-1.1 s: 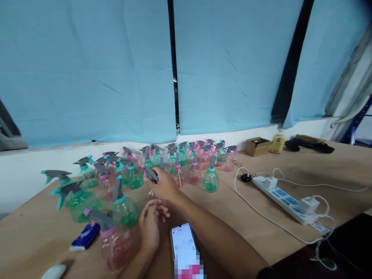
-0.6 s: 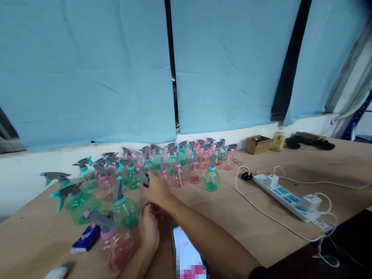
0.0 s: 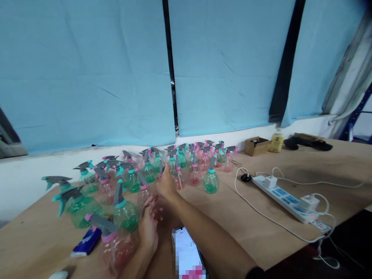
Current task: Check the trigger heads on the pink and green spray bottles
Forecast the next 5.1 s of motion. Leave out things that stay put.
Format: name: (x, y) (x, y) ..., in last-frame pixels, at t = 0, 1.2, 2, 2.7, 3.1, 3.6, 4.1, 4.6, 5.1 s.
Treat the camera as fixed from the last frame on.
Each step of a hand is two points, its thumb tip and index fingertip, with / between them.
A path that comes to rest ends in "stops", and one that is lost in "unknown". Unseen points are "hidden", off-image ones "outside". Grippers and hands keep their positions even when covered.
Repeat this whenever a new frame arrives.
pink spray bottle with grey trigger: (164, 175) (185, 200) (184, 200) (174, 192) (164, 184) stops
pink spray bottle with grey trigger: (179, 177) (179, 177) (179, 177) (179, 177) (179, 177) (180, 176) (180, 176) (194, 193) (194, 198)
left hand: (154, 203)/(153, 195) (164, 203)/(166, 202) (165, 203)/(167, 202) (163, 202)/(163, 199) (164, 203)/(164, 201) (162, 202)/(165, 200) (164, 203)/(165, 202) (163, 202)/(164, 195) (163, 201)/(164, 195)
right hand: (157, 178)/(164, 162) (175, 191)/(170, 190) (175, 191)/(169, 189) (171, 189)/(169, 173) (161, 183)/(163, 169) (169, 175)/(170, 163) (174, 172)/(180, 160) (183, 182)/(179, 179) (181, 191)/(176, 189)

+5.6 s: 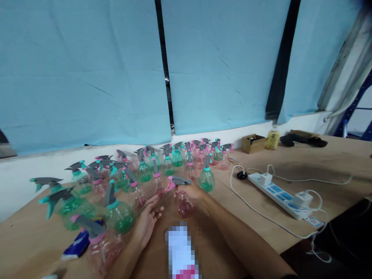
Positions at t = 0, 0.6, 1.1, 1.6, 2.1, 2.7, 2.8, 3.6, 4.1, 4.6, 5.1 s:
pink spray bottle with grey trigger: (184, 200) (183, 202) (181, 202) (180, 197) (179, 188) (176, 185) (176, 185) (174, 183) (170, 179) (169, 175) (169, 175)
left hand: (155, 202)/(157, 196) (155, 203)/(156, 198) (157, 204)/(157, 203) (158, 204)/(158, 204) (156, 205)/(158, 205) (165, 208)/(167, 210) stops
right hand: (177, 191)/(172, 190) (178, 190)/(174, 190) (178, 190)/(174, 191) (177, 185)/(175, 180) (179, 187)/(183, 174) (180, 185)/(182, 171) (180, 187)/(181, 171) (180, 194)/(176, 184) (178, 197)/(173, 186) (182, 190)/(177, 185) (185, 180)/(185, 168)

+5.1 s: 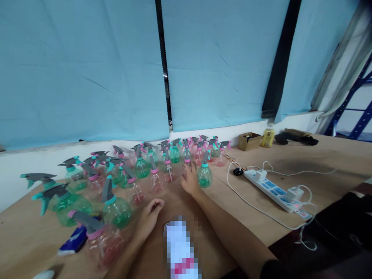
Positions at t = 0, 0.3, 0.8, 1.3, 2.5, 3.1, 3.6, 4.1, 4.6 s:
pink spray bottle with grey trigger: (187, 167) (185, 171) (181, 182) (180, 193) (177, 198) (177, 197) (177, 196) (186, 176) (184, 173)
left hand: (163, 203)/(164, 205) (162, 203)/(164, 205) (162, 203)/(163, 202) (162, 196)/(162, 190) (165, 200)/(167, 204) stops
right hand: (183, 176)/(183, 164) (181, 175)/(182, 168) (176, 178)/(183, 161) (174, 183)/(172, 181) (171, 188)/(167, 187) (171, 187)/(168, 187) (169, 187)/(165, 186) (183, 176)/(187, 163) (179, 178)/(188, 166)

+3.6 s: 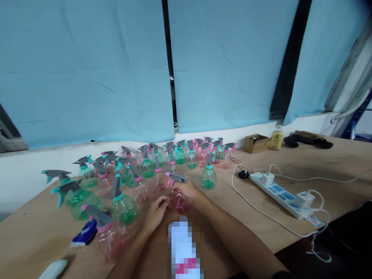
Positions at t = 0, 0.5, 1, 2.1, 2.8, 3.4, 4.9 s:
pink spray bottle with grey trigger: (181, 196) (191, 176) (188, 174) (189, 170) stops
green spray bottle with grey trigger: (209, 176) (209, 176) (209, 176) (210, 175) (201, 187) (182, 197) (181, 198)
right hand: (173, 186)/(170, 185) (187, 177)/(192, 163) (184, 179)/(192, 167) (196, 172)/(204, 155) (195, 176)/(195, 175) (174, 189)/(170, 186) (174, 190)/(169, 186)

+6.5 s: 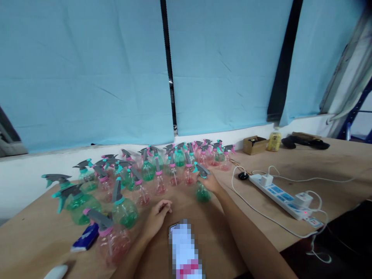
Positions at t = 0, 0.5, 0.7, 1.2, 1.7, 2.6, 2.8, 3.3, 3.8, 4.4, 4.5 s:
green spray bottle with grey trigger: (203, 188) (206, 179) stops
round pink spray bottle with grey trigger: (113, 241) (113, 241) (113, 241) (113, 241) (114, 239) (175, 202) (184, 200) (188, 195) (187, 197) stops
left hand: (170, 204)/(172, 205) (171, 204)/(173, 205) (169, 203)/(171, 204) (163, 220)/(166, 209) (98, 220)/(104, 213) (190, 196)/(184, 197) (188, 190)/(188, 184) (169, 199)/(170, 202) (171, 201)/(172, 205) stops
right hand: (199, 177)/(198, 178) (203, 172)/(207, 164) (203, 171)/(207, 165) (203, 173)/(207, 168) (183, 194)/(179, 193) (175, 201)/(168, 184) (180, 193)/(174, 187) (181, 184)/(179, 183) (181, 188)/(177, 186) stops

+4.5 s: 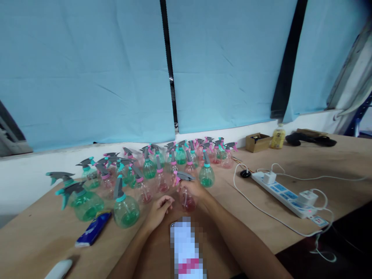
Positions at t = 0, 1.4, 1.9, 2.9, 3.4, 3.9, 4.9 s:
round pink spray bottle with grey trigger: (188, 196) (186, 194) (174, 194) hidden hidden (127, 233) (127, 233)
left hand: (172, 199)/(174, 203) (172, 200)/(173, 205) (171, 199)/(174, 202) (169, 202)/(178, 201) (165, 203)/(174, 201) (152, 195)/(155, 200) (162, 201)/(162, 210)

